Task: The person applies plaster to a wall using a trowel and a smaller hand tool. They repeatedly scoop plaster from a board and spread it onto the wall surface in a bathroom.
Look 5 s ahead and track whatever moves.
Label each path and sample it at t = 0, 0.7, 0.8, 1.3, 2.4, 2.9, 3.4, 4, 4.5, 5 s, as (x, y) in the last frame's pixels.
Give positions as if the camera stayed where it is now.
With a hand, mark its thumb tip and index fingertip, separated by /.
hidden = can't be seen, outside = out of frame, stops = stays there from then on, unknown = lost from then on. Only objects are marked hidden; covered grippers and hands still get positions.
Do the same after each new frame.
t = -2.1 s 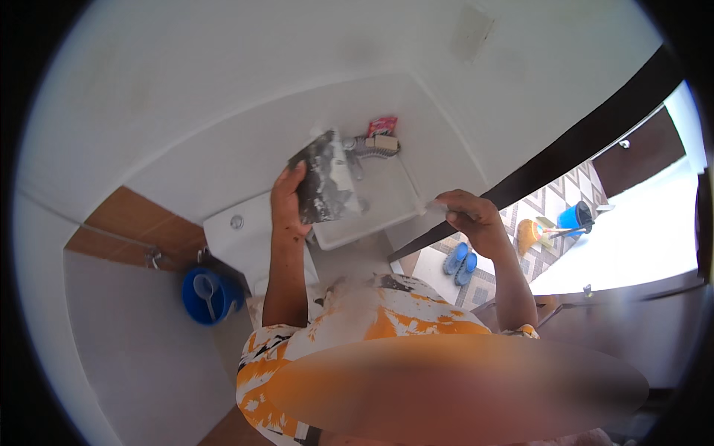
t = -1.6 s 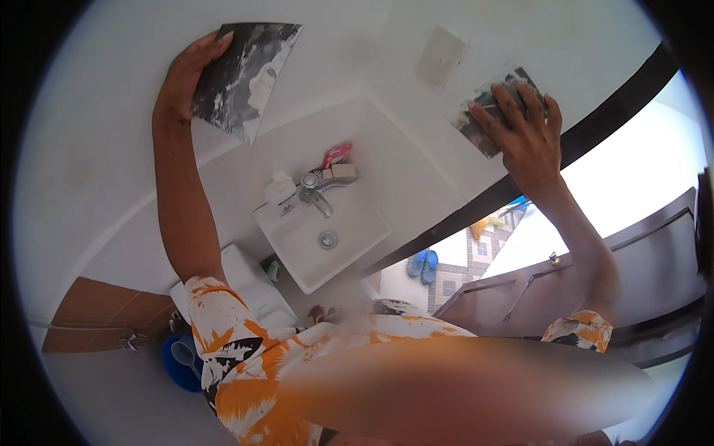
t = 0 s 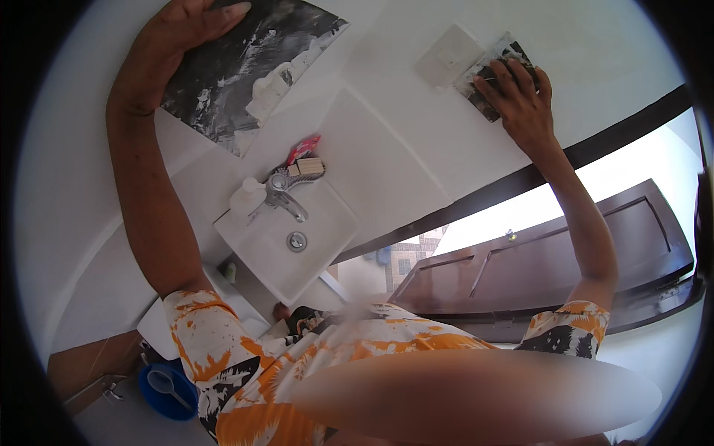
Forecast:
large metal plaster scraper: (248, 69) (258, 80) (259, 78) (247, 63) (268, 55) (257, 80) (262, 80) (259, 84) (263, 86) (265, 88)
small metal plaster scraper: (495, 77) (513, 108) (509, 103) (523, 135) (501, 95) (500, 94) (494, 96) (510, 138) (481, 103) (509, 135)
left hand: (233, 14)/(246, 1) (254, 13)/(256, 28) (254, 15)/(256, 29) (223, 12)/(244, 8) (259, 2)/(273, 3) (241, 27)/(253, 17) (250, 31)/(266, 21) (252, 33)/(265, 30) (258, 34)/(273, 31) (259, 35)/(273, 33)
right hand: (508, 96)/(481, 80) (523, 123)/(499, 102) (521, 117)/(496, 97) (527, 148)/(515, 127) (511, 113)/(483, 97) (506, 120)/(487, 103) (492, 119)/(477, 104) (504, 159)/(493, 141) (479, 122)/(464, 106) (502, 150)/(490, 133)

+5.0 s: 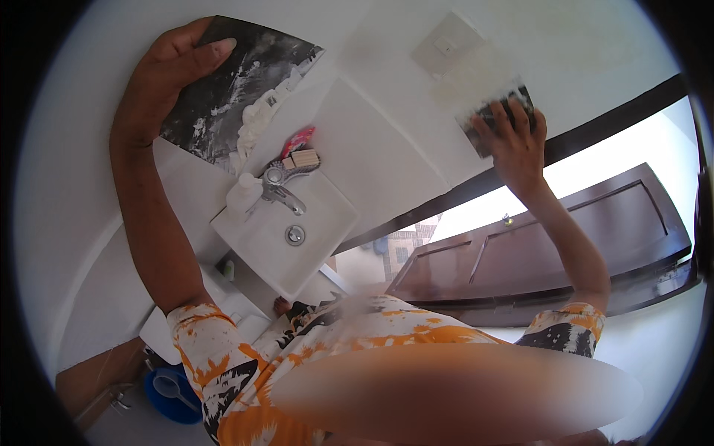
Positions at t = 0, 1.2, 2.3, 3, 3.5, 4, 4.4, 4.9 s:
large metal plaster scraper: (236, 91) (230, 98) (230, 101) (229, 102) (292, 165) (291, 198) (401, 259) (344, 277)
small metal plaster scraper: (498, 120) (503, 61) (545, 111) (518, 127) (435, 204) (380, 221) (408, 243) (383, 280)
left hand: (225, 39)/(242, 35) (218, 51)/(238, 34) (209, 57)/(228, 42) (209, 56)/(229, 49) (267, 140)/(280, 134) (262, 206)/(270, 181) (394, 293)/(399, 270) (330, 278)/(337, 266)
right hand: (491, 136)/(478, 119) (514, 76)/(489, 60) (544, 126)/(536, 105) (517, 142)/(505, 121) (426, 213)/(433, 194) (377, 237)/(371, 218) (406, 226)/(390, 221) (400, 290)/(390, 284)

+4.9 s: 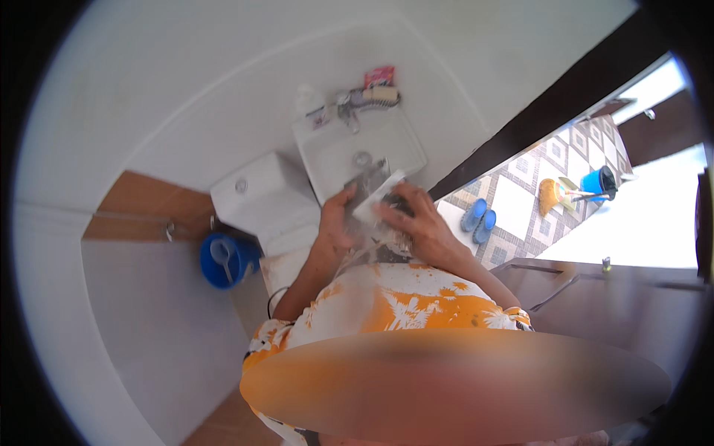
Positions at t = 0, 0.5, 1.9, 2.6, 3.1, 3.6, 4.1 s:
large metal plaster scraper: (368, 195) (250, 296) (279, 305) (281, 315) (302, 260) (349, 182) (359, 144)
small metal plaster scraper: (385, 201) (405, 225) (344, 209) (353, 216) (374, 239) (428, 221) (457, 207)
left hand: (353, 188)/(367, 183) (239, 306)/(240, 293) (273, 315)/(273, 308) (276, 325)/(277, 318) (294, 268)/(298, 261) (328, 178)/(336, 169) (343, 130)/(353, 124)
right hand: (407, 227)/(384, 203) (409, 209)/(406, 214) (346, 200)/(343, 201) (357, 206)/(352, 207) (383, 227)/(371, 230) (434, 220)/(429, 211) (462, 212)/(468, 199)

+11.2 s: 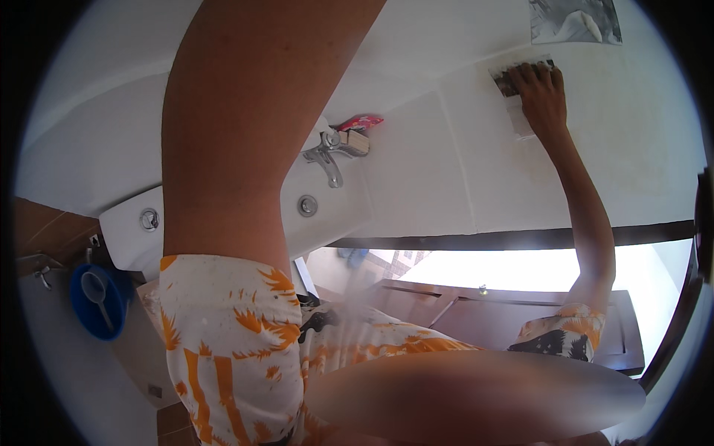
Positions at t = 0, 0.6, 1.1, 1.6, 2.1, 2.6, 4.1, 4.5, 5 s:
large metal plaster scraper: (573, 19) (513, 29) (448, 185) (418, 161) (443, 161) (479, 115) (376, 252) (390, 259) (366, 248)
small metal plaster scraper: (522, 76) (579, 139) (509, 206) (509, 204) (521, 191) (572, 113) (575, 109) (566, 101) (574, 128)
right hand: (531, 89)/(517, 70) (586, 150)/(587, 126) (513, 232)/(521, 206) (514, 218)/(513, 205) (528, 207)/(522, 196) (573, 127)/(557, 109) (568, 119)/(556, 109) (563, 117)/(550, 108) (564, 135)/(556, 119)

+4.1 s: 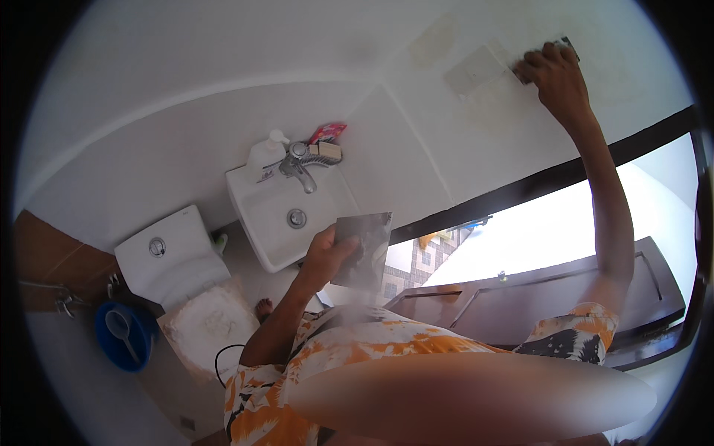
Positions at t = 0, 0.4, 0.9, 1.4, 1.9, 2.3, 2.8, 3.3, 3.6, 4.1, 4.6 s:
large metal plaster scraper: (363, 251) (379, 256) (350, 248) (362, 260) (345, 256) (371, 228) (371, 237) (369, 237) (387, 234) (405, 197) (461, 263)
small metal plaster scraper: (544, 59) (534, 54) (551, 81) (543, 65) (540, 60) (541, 60) (515, 36) (525, 41) (515, 39) (463, 192) (437, 256)
left hand: (357, 239)/(364, 228) (370, 243)/(376, 234) (345, 238)/(351, 225) (356, 248)/(362, 239) (339, 244)/(346, 234) (356, 220)/(363, 205) (359, 223)/(365, 210) (360, 225)/(365, 210) (377, 223)/(381, 209) (384, 183)/(393, 177) (444, 282)/(459, 264)
right hand: (541, 72)/(526, 65) (536, 71)/(520, 67) (544, 91)/(530, 77) (541, 75)/(523, 64) (538, 74)/(521, 60) (537, 75)/(524, 71) (516, 51)/(516, 43) (526, 54)/(523, 51) (516, 56)/(513, 51) (472, 206)/(466, 193) (445, 247)/(433, 236)

